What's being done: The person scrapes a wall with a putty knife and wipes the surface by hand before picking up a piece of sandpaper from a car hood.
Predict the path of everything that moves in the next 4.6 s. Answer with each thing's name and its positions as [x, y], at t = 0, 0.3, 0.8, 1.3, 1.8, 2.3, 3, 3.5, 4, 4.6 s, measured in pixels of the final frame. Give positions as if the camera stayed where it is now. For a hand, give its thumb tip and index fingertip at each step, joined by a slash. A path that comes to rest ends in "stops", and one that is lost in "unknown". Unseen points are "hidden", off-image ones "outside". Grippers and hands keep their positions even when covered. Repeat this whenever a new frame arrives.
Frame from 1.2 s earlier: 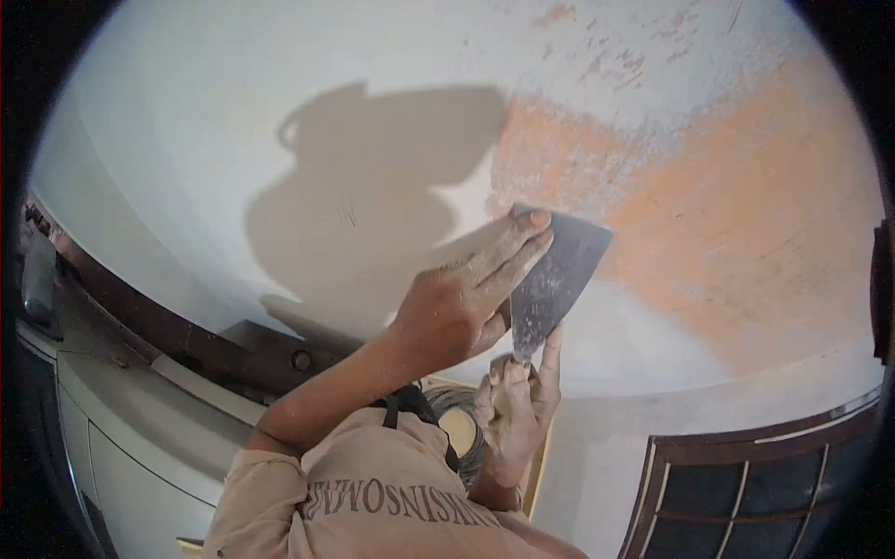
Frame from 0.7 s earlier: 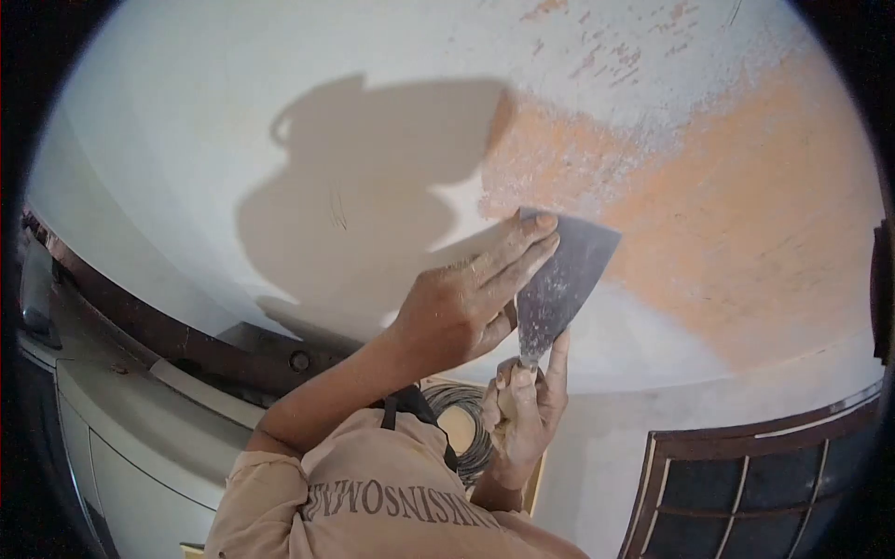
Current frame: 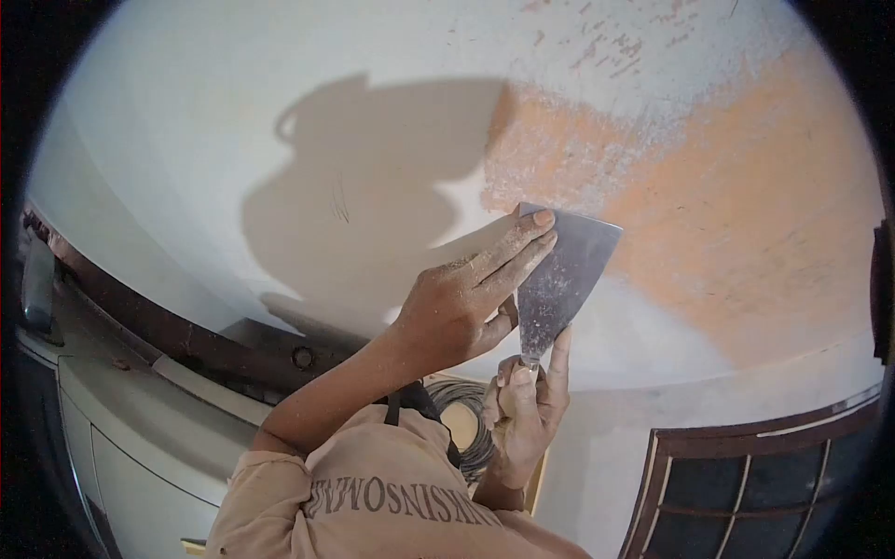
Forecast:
metal putty knife: [555, 291] [562, 283] [549, 287] [541, 283] [534, 290] [527, 285] [522, 292] [526, 278] [527, 275] [515, 273]
left hand: [516, 295]/[545, 231] [528, 296]/[554, 230] [497, 291]/[538, 234] [486, 293]/[529, 237] [487, 291]/[523, 238] [486, 288]/[525, 231] [472, 304]/[514, 250] [468, 299]/[510, 241] [482, 301]/[508, 235] [460, 283]/[504, 225]
right hand: [523, 366]/[561, 323] [528, 368]/[563, 326] [521, 367]/[551, 320] [517, 361]/[549, 317] [509, 367]/[539, 322] [497, 366]/[530, 321] [496, 368]/[525, 322] [497, 361]/[528, 314] [494, 357]/[529, 312] [480, 354]/[524, 310]

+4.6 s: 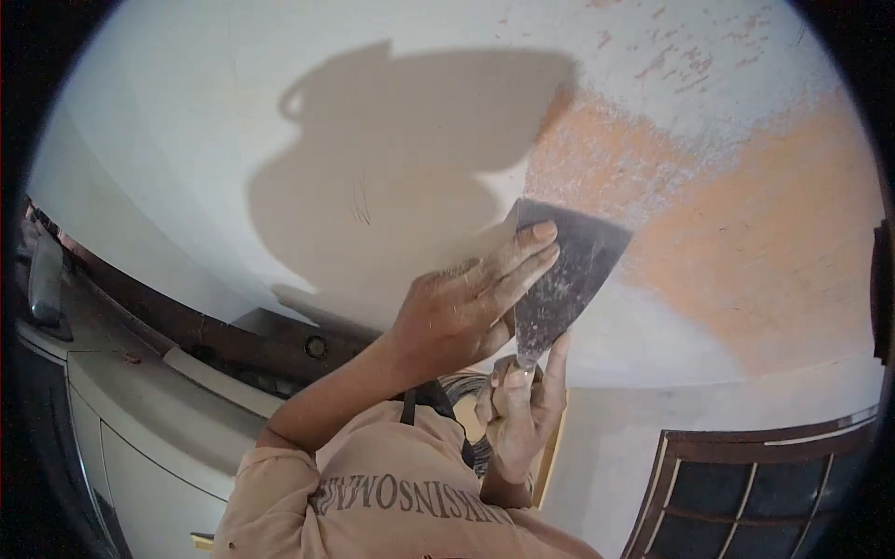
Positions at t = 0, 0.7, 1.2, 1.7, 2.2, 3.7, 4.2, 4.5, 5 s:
metal putty knife: [557, 289] [547, 296] [549, 298] [596, 261] [600, 380] [689, 416] [662, 456] [658, 516] outside
left hand: [500, 297]/[553, 244] [495, 293]/[550, 252] [495, 296]/[545, 256] [517, 261]/[579, 209] [570, 182]/outside [362, 554]/[355, 544] outside outside outside
right hand: [516, 369]/[560, 323] [501, 375]/[550, 331] [507, 371]/[553, 327] [553, 360]/[588, 298] [555, 432]/[592, 401] [663, 478]/[679, 414] [660, 501]/[668, 437] [664, 538]/[674, 484] outside

